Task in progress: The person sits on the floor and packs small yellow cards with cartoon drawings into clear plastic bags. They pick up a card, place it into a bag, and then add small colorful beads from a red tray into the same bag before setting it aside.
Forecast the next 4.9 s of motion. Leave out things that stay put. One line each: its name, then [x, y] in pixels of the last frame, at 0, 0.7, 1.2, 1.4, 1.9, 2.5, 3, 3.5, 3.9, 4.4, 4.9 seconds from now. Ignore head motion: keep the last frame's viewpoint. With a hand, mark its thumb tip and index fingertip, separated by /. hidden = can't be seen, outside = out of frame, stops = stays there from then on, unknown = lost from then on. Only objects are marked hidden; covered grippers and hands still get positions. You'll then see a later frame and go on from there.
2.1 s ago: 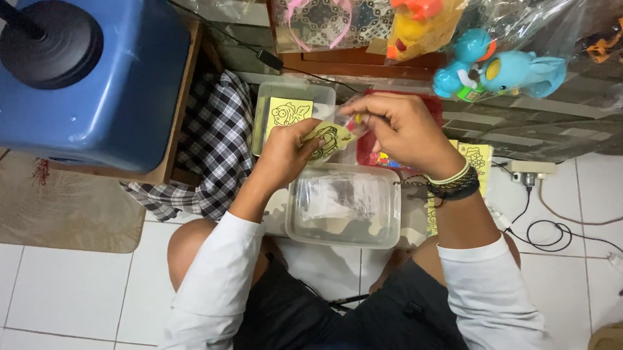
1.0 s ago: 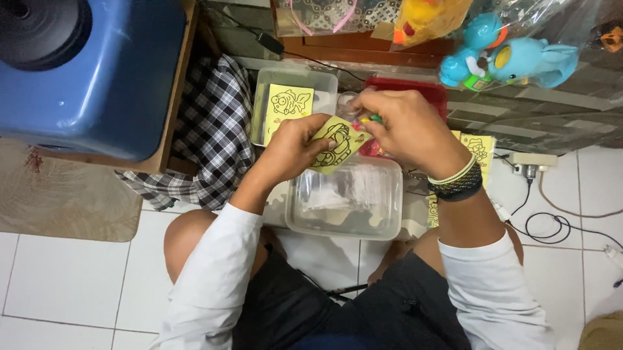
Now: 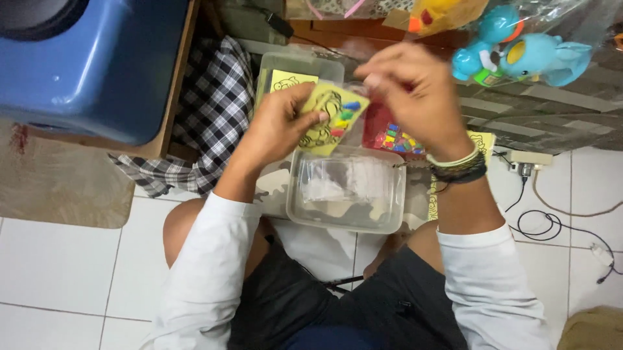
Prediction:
yellow car card in clear plastic bag: [332, 119] [288, 97] [290, 95] [294, 88] [334, 107] [339, 120] [332, 122] [339, 124] [342, 119] [330, 112] [326, 117]
small packet of colorful beads: [344, 118] [298, 100] [301, 94] [307, 92] [350, 114] [339, 135] [329, 137] [338, 141] [336, 135] [327, 129] [323, 131]
left hand: [324, 119]/[329, 99] [280, 94]/[281, 75] [285, 92]/[286, 73] [289, 88]/[289, 73] [332, 104]/[328, 92] [332, 99]/[337, 89] [324, 95]/[331, 86] [315, 89]/[324, 74] [331, 107]/[320, 52] [321, 99]/[327, 76] [319, 105]/[327, 85]
right hand: [371, 84]/[361, 75] [363, 118]/[349, 111] [360, 118]/[354, 108] [358, 105]/[356, 88] [363, 83]/[363, 70] [364, 87]/[361, 84] [358, 92]/[357, 97] [365, 82]/[358, 93] [381, 80]/[369, 87] [368, 82]/[387, 43] [352, 105]/[354, 84]

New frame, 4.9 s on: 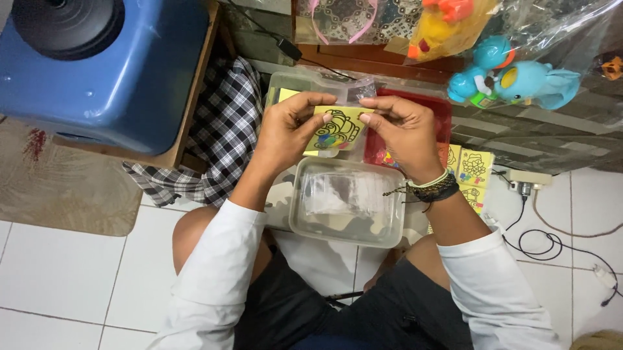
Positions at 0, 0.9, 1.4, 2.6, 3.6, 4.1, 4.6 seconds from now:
yellow car card in clear plastic bag: [337, 128] [345, 134] [347, 123] [352, 108] [416, 121] [534, 154] [469, 178]
small packet of colorful beads: [333, 141] [344, 153] [347, 144] [352, 128] [415, 141] [448, 171] [466, 187]
left hand: [331, 117]/[339, 99] [327, 117]/[325, 115] [325, 117]/[321, 109] [335, 126]/[336, 107] [357, 147]/[358, 136] [325, 183]/[332, 166] [323, 181]/[334, 164]
right hand: [361, 118]/[363, 99] [371, 105]/[374, 104] [365, 109]/[372, 103] [369, 102]/[377, 99] [443, 126]/[447, 121] [564, 165]/[570, 161] [481, 185]/[483, 184]

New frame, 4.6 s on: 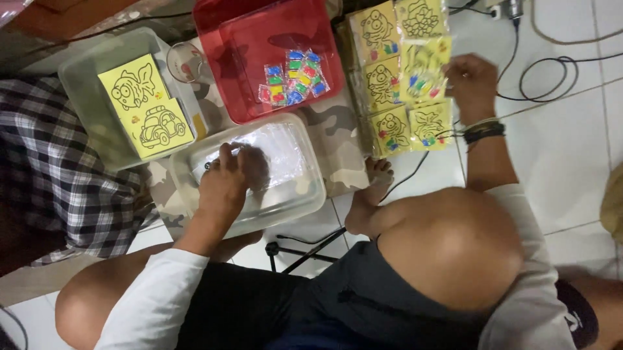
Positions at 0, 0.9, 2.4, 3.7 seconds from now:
yellow car card in clear plastic bag: [425, 70] [387, 88] stops
small packet of colorful beads: [424, 86] [383, 97] hidden hidden
left hand: [239, 175]/[240, 150] [238, 177]/[237, 151] [226, 176]/[234, 178] [254, 170]/[251, 153]
right hand: [446, 70]/[447, 68] [414, 72]/[416, 72] [291, 144]/[282, 141] [296, 140]/[295, 129]

